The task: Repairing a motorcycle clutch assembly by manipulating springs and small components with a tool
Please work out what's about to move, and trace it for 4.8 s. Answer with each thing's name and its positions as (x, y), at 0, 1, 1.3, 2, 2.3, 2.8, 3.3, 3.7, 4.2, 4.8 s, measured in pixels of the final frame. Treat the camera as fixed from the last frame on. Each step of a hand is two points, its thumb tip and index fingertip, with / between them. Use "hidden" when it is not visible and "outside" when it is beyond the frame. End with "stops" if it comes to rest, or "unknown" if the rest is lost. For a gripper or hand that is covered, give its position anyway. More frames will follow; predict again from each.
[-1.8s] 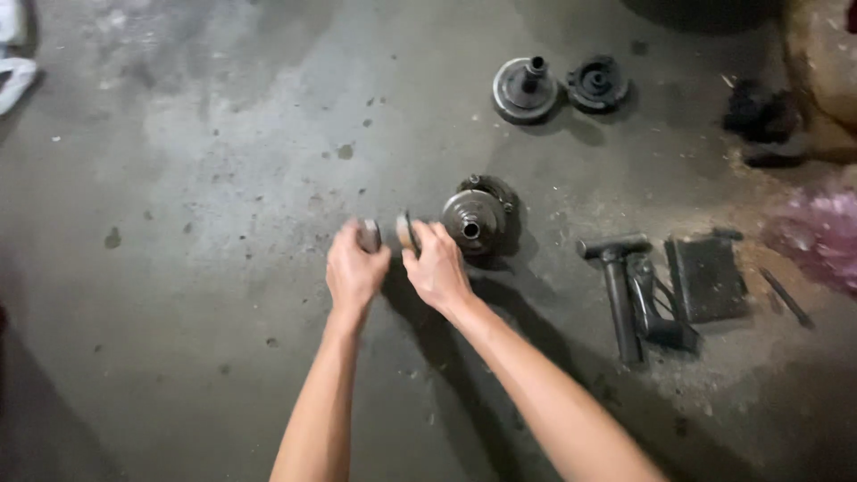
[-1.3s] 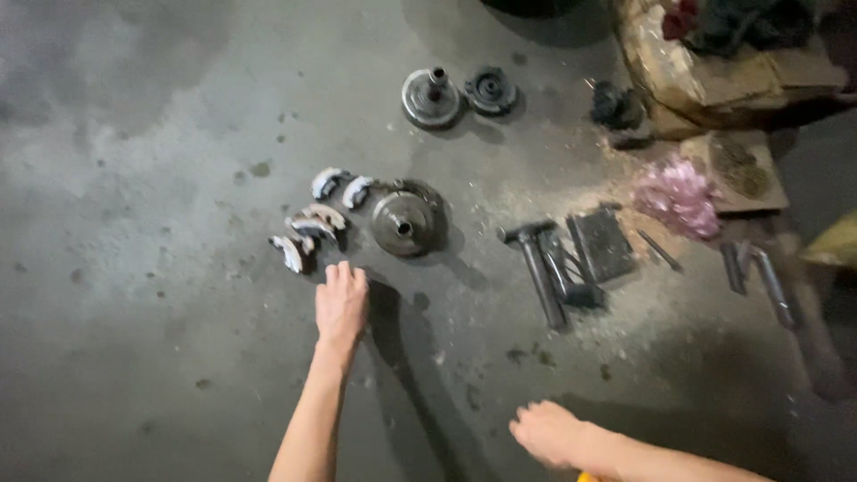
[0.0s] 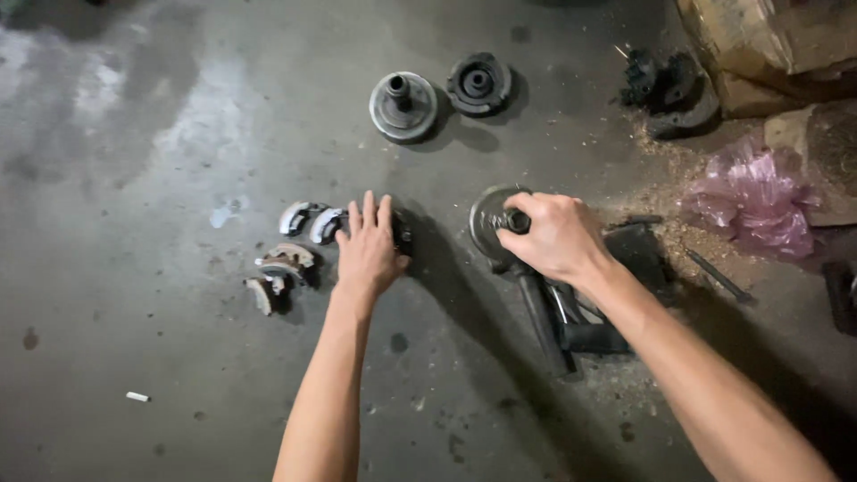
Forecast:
metal clutch drum with shaft: (503, 224) (428, 236) stops
dark round clutch hub plate: (390, 234) (350, 394) (376, 400) (370, 387) (364, 381) (398, 394) (400, 397) (402, 392) (398, 393) (413, 399)
black-handled pick tool: (596, 337) (567, 330) (575, 323) (509, 396) (443, 382) (412, 372) (421, 363) (432, 355) (446, 346) (523, 360)
left hand: (401, 263)/(383, 200) (367, 409)/(326, 339) (297, 374)/(255, 338) (369, 388)/(393, 340) (416, 385)/(357, 344) (435, 408)/(386, 363) (426, 381)/(396, 369) (418, 365)/(408, 361) (403, 367)/(401, 364) (410, 376)/(407, 373)
right hand: (501, 231)/(509, 211) (585, 342)/(579, 327) (575, 342)/(571, 316) (511, 423)/(491, 372) (443, 403)/(439, 378) (413, 383)/(400, 370) (423, 373)/(415, 360) (427, 371)/(427, 364) (431, 355)/(436, 349) (459, 353)/(463, 349)

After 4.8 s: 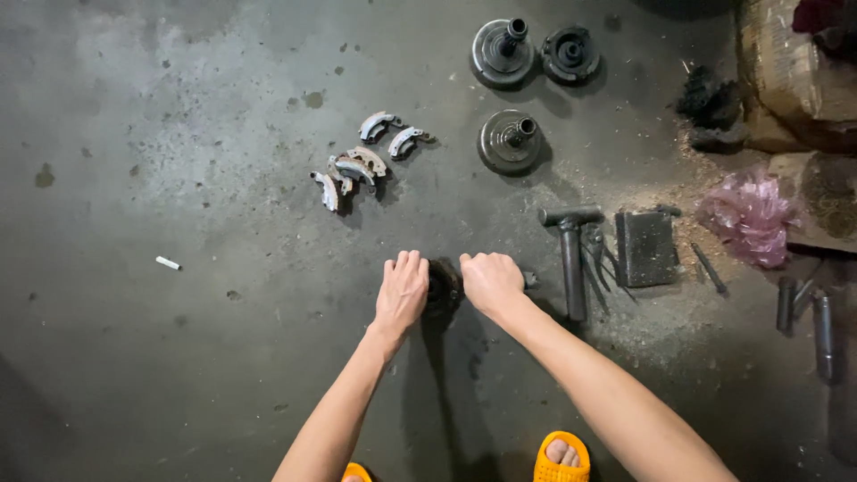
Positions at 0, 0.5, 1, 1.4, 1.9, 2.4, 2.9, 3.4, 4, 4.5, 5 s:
dark round clutch hub plate: (438, 285) (431, 273) (439, 270) (442, 272) (459, 282) (465, 270) (452, 280) (460, 284) (486, 298) (461, 286) (424, 292)
black-handled pick tool: (525, 278) (468, 262) (449, 255) (447, 253) hidden hidden hidden hidden hidden hidden (516, 256)
metal pliers: (599, 254) (599, 254) (599, 254) (599, 254) (599, 254) (599, 254) (599, 254) (599, 254) (599, 254) (599, 254) (607, 292)
left hand: (420, 279)/(419, 275) (446, 294)/(403, 248) (438, 305)/(414, 251) (448, 302)/(413, 255) (428, 266)/(423, 258) (446, 272)/(431, 246) (463, 319)/(413, 277) (460, 328)/(421, 282) (453, 284)/(444, 277) (458, 297)/(439, 270) (438, 337)/(453, 276)
right hand: (472, 264)/(472, 264) (467, 272)/(466, 260) (442, 262)/(436, 252) (440, 260)/(436, 252) (448, 264)/(443, 263) (463, 256)/(464, 252) (472, 293)/(464, 278) (462, 283)/(452, 269) (472, 288)/(468, 282) (470, 273)/(470, 278) (622, 243)/(628, 242)

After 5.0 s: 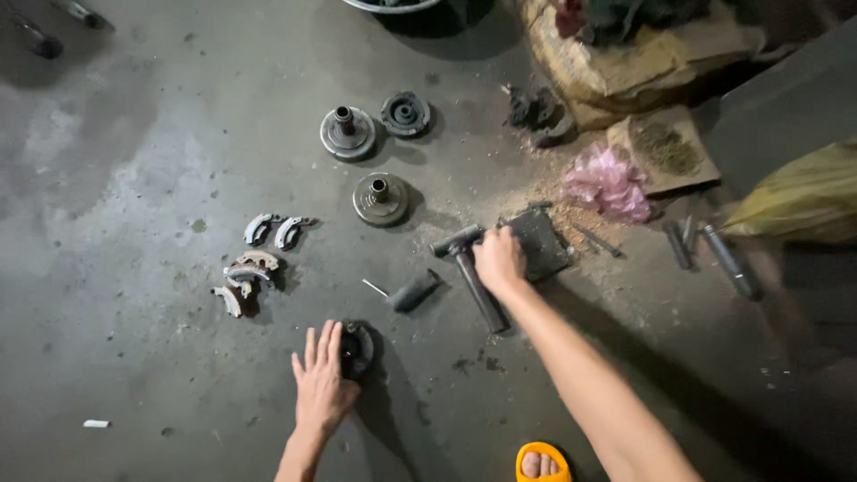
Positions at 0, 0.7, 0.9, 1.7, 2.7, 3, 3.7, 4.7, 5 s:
dark round clutch hub plate: (351, 349) (333, 328) (332, 320) (332, 320) (341, 329) (340, 330) (325, 327) (330, 341) (337, 343)
metal pliers: (464, 293) (477, 339) (369, 354) (362, 387) (361, 371) (347, 366) (343, 360) (389, 381) (382, 374)
left hand: (345, 389)/(336, 327) (330, 363)/(316, 336) (357, 363)/(368, 350) (356, 398)/(354, 400) (327, 368)/(292, 324) (330, 370)/(294, 325) (313, 350)/(294, 322) (332, 368)/(287, 322) (334, 391)/(294, 329)
right hand: (480, 245)/(488, 243) (451, 323)/(461, 335) (381, 342)/(375, 360) (341, 366)/(348, 373) (366, 385)/(384, 390) (351, 382)/(372, 375) (341, 380)/(356, 383) (392, 395)/(399, 410) (386, 391)/(401, 403)

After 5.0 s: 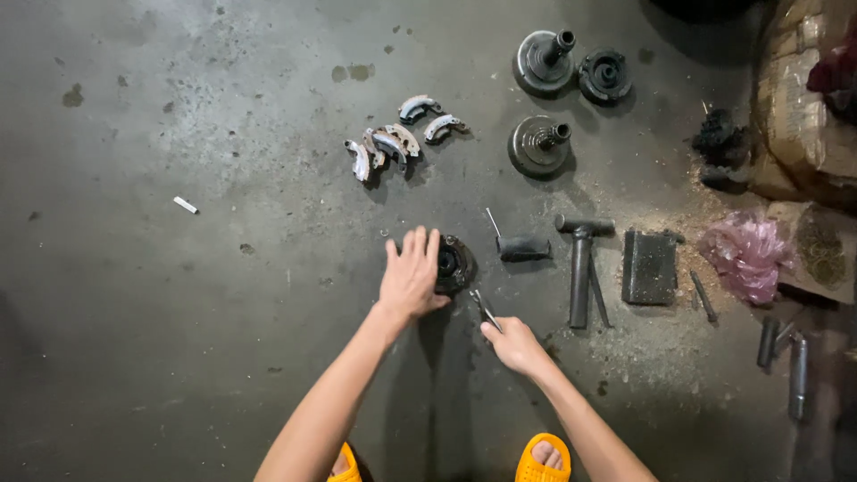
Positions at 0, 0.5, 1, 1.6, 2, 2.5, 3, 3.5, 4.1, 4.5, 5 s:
metal pliers: (486, 312) (475, 299) (472, 293) (480, 305) (495, 311) (476, 305) (474, 289) (477, 304) (545, 288) stops
metal hammer: (581, 262) (581, 262) (581, 262) (581, 262) (581, 262) (581, 262) (581, 262) (581, 262) (582, 260) (511, 285) (480, 286)
left hand: (439, 305)/(432, 232) (445, 295)/(430, 234) (454, 271)/(443, 269) (378, 242)/(374, 239) (454, 272)/(455, 235) (443, 293)/(435, 232) (455, 268)/(446, 249) (426, 241)/(423, 251) (409, 262)/(398, 236) (451, 291)/(436, 225) (451, 298)/(432, 236)
right hand: (485, 329)/(489, 345) (472, 314)/(476, 323) (466, 307)/(470, 318) (482, 324)/(494, 331) (493, 328)/(493, 347) (475, 322)/(481, 327) (468, 305)/(474, 315) (480, 321)/(492, 329) (569, 280)/(587, 274) (512, 314)/(514, 293) (486, 321)/(485, 285)

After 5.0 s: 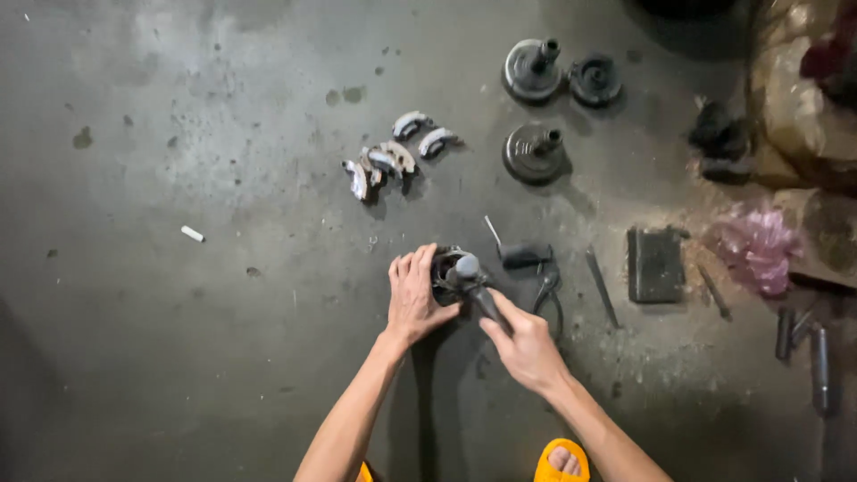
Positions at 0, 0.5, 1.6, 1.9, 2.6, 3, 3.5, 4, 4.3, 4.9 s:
dark round clutch hub plate: (449, 273) (446, 274) (445, 276) (443, 275) (459, 290) (457, 278) (453, 271) (470, 279) (462, 289) (441, 273)
metal hammer: (481, 293) (509, 305) (516, 338) (489, 305) (526, 313) (510, 308) (492, 287) (510, 314) stops
left hand: (458, 306)/(433, 246) (444, 290)/(429, 266) (408, 277)/(393, 249) (453, 302)/(427, 247) (450, 337)/(458, 259) (459, 313)/(442, 248) (459, 301)/(438, 240) (464, 265)/(481, 247) (456, 274)/(463, 259) (329, 245)/(329, 232)
right hand: (491, 328)/(488, 292) (509, 338)/(511, 308) (518, 365)/(523, 338) (495, 337)/(497, 299) (522, 341)/(526, 318) (510, 336)/(513, 307) (496, 317)/(498, 284) (511, 343)/(515, 314) (518, 342)/(515, 321) (509, 337)/(514, 316)

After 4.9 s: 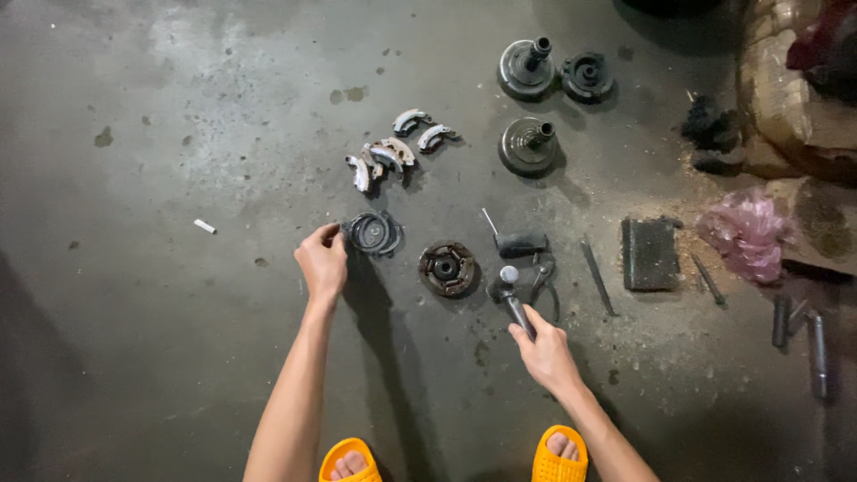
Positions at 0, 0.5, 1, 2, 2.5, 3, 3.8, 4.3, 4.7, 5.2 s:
dark round clutch hub plate: (447, 268) (452, 265) (461, 271) (468, 269) (469, 296) stops
metal hammer: (514, 303) (496, 291) (475, 268) (512, 275) (605, 234) (601, 253) stops
worn spring-linked clutch shoes: (457, 268) (460, 259) (470, 261) (475, 254) (477, 250) (473, 256) (464, 257) (476, 254) (465, 248) (457, 241)
left hand: (341, 239)/(341, 227) (462, 291)/(436, 235) (481, 306)/(444, 233) (481, 287)/(456, 221) (445, 298)/(430, 264) (446, 283)/(436, 267) (452, 252)/(443, 256) (464, 256)/(465, 263) (452, 262)/(446, 254) (439, 272)/(440, 261)
right hand: (513, 330)/(519, 311) (498, 320)/(500, 294) (479, 298)/(481, 270) (507, 308)/(511, 278) (587, 263)/(596, 236) (480, 279)/(476, 254) (463, 286)/(463, 267) (486, 253)/(474, 257) (472, 270)/(480, 257) (474, 237)/(475, 230)

